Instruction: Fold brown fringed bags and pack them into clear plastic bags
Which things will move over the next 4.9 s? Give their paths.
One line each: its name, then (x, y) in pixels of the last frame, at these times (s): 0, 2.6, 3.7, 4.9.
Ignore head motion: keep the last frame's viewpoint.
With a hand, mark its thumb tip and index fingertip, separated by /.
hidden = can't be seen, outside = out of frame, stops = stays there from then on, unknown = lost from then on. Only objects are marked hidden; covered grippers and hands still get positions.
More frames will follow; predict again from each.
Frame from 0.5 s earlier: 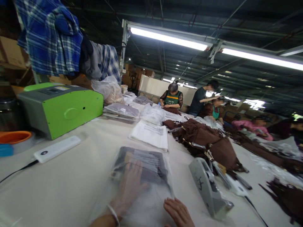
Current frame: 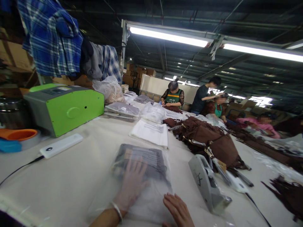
clear plastic bag with folded brown bag inside: (141, 169) (140, 175) (139, 169) (137, 174)
left hand: (149, 179)/(147, 163) (125, 209)/(125, 213) (120, 193)/(128, 183) (128, 212)/(137, 203)
right hand: (164, 223)/(163, 203) (176, 222)/(170, 221) (134, 199)/(136, 183) outside

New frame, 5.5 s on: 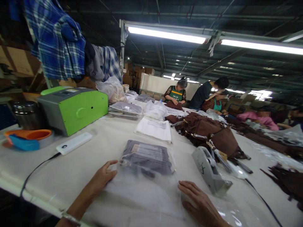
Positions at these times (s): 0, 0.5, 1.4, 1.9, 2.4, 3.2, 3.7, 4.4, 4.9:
left hand: (117, 169)/(118, 162) (108, 178)/(114, 179) (118, 157)/(120, 163) (120, 156)/(118, 160) (153, 184)/(155, 165) (151, 180)/(155, 165) (152, 180)/(155, 165) (151, 181)/(155, 165) (149, 183)/(156, 167)
right hand: (184, 199)/(176, 187) (184, 199)/(179, 197) (178, 164)/(177, 172) (174, 169)/(175, 175) (176, 169)/(178, 172) unknown

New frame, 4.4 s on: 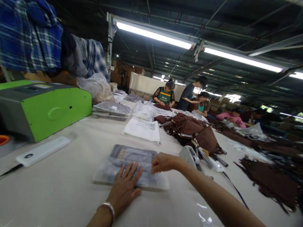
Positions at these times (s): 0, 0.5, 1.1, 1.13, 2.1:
left hand: (138, 186)/(143, 169) (136, 188)/(143, 171) (138, 185)/(144, 170) (138, 185)/(144, 170) (140, 192)/(143, 171)
right hand: (154, 171)/(154, 173) (147, 169)/(146, 162) unknown

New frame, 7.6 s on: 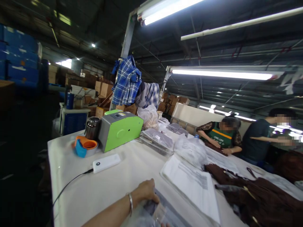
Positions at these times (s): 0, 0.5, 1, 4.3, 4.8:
clear plastic bag with folded brown bag inside: (156, 214) (160, 222) (187, 196) (159, 133) (159, 133)
left hand: (159, 205)/(156, 188) (159, 202)/(158, 203) (155, 158)/(158, 168) unknown

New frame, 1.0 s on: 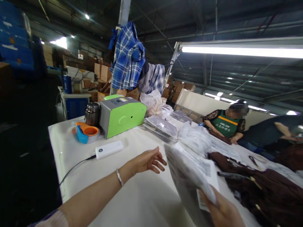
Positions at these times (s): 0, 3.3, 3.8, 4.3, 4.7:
clear plastic bag with folded brown bag inside: (190, 183) (164, 121) stops

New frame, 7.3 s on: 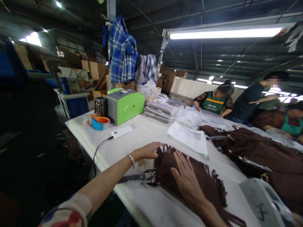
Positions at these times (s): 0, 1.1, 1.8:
brown fringed bag: (187, 178) (192, 185) (194, 183)
left hand: (155, 158)/(164, 148) (167, 168)/(164, 167) (157, 179)/(156, 168)
right hand: (172, 170)/(173, 156) (168, 169)/(171, 153) (168, 161)/(167, 149)

